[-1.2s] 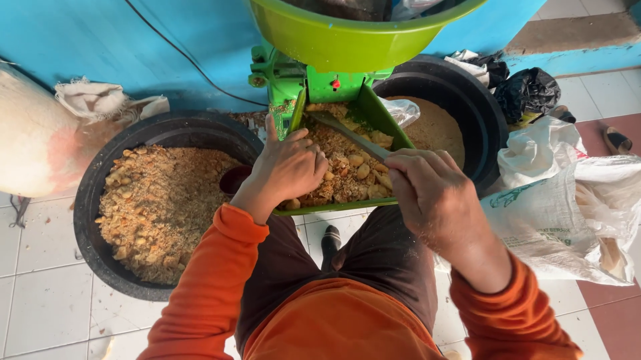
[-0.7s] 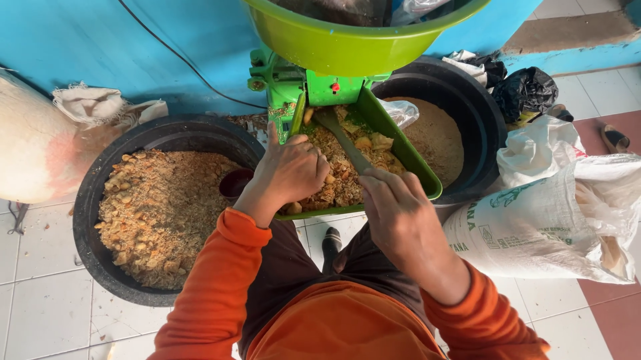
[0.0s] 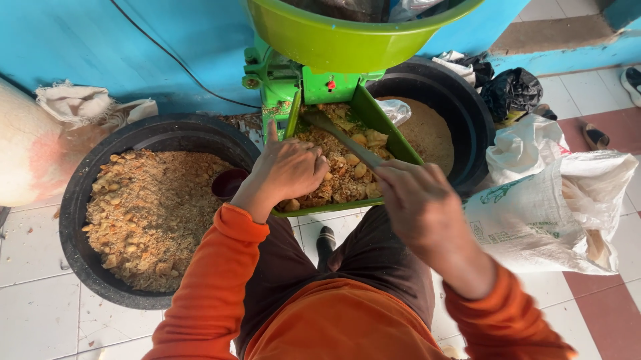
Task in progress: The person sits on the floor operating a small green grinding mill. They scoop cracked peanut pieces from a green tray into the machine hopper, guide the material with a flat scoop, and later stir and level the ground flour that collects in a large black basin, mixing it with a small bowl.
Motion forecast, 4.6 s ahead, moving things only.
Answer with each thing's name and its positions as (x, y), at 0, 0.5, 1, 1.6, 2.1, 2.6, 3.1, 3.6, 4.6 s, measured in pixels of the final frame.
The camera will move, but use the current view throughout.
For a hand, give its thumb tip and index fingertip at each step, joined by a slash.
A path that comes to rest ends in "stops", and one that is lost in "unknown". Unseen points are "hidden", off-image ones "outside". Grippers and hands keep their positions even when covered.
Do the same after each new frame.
long flat wooden spatula: (349, 143) (400, 149) (373, 132) (393, 137) (355, 158) (374, 137) (369, 131) (465, 164) (387, 143)
left hand: (321, 155)/(313, 155) (325, 158)/(306, 168) (323, 155)/(316, 151) (322, 161)/(315, 156) (320, 159)/(309, 167) (322, 160)/(314, 160) (321, 163)/(308, 165) (349, 146)/(349, 147) (323, 119)/(330, 110)
right hand: (384, 184)/(385, 173) (454, 182)/(455, 168) (399, 167)/(398, 157) (444, 167)/(444, 157) (396, 195)/(398, 183) (421, 176)/(418, 164) (392, 161)/(390, 150) (561, 221)/(566, 201) (423, 173)/(423, 163)

